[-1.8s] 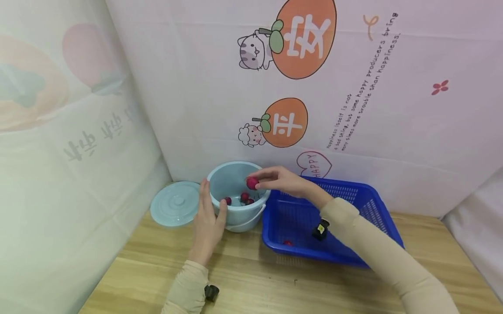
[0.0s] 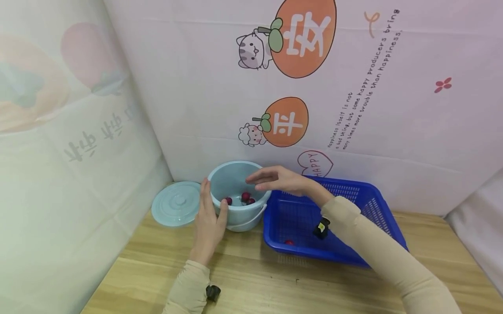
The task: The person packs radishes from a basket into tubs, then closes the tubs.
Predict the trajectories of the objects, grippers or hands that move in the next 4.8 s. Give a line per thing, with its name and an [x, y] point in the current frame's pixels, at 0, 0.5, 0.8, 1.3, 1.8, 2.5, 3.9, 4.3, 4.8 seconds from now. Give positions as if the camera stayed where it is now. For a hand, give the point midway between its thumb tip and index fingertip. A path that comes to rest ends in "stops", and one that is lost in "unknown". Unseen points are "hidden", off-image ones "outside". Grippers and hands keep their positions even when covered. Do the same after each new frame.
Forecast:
red radish: [289, 242] [289, 242] [289, 242] [289, 242] [289, 242] [289, 242] [294, 241] [296, 243] [291, 225]
right hand: [258, 184] [262, 184] [262, 185] [279, 186] [312, 194] [302, 213] [297, 245] [301, 247] [297, 226]

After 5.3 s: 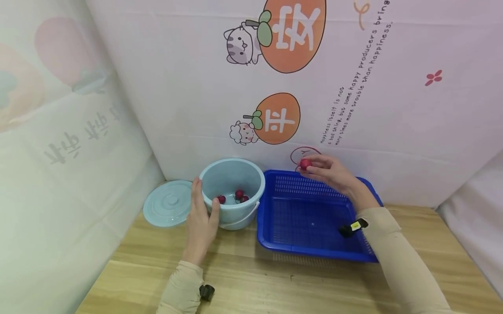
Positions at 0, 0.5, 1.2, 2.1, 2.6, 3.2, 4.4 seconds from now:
red radish: [305, 164] [279, 169] [257, 175] [248, 186] [230, 199] [230, 199] hidden
left hand: [214, 189] [214, 189] [214, 191] [213, 192] [214, 191] [214, 190] [161, 190]
right hand: [310, 164] [284, 169] [262, 177] [252, 189] [257, 177] [307, 177] [326, 230]

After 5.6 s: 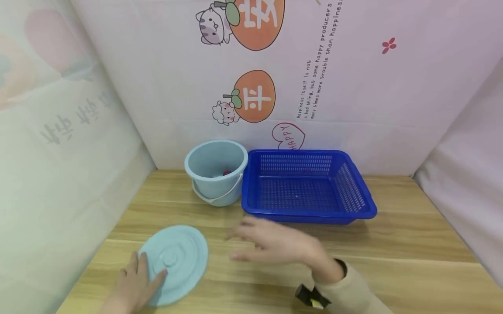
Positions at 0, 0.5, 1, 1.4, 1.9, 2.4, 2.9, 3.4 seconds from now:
light blue round tub lid: [172, 263] [230, 287] [235, 285] [227, 279] [220, 271] [209, 228] [208, 175] [213, 157]
left hand: [159, 262] [218, 288] unknown
right hand: [235, 247] [249, 277] [256, 270] [248, 274] [242, 270] [232, 223] [227, 170] [228, 152]

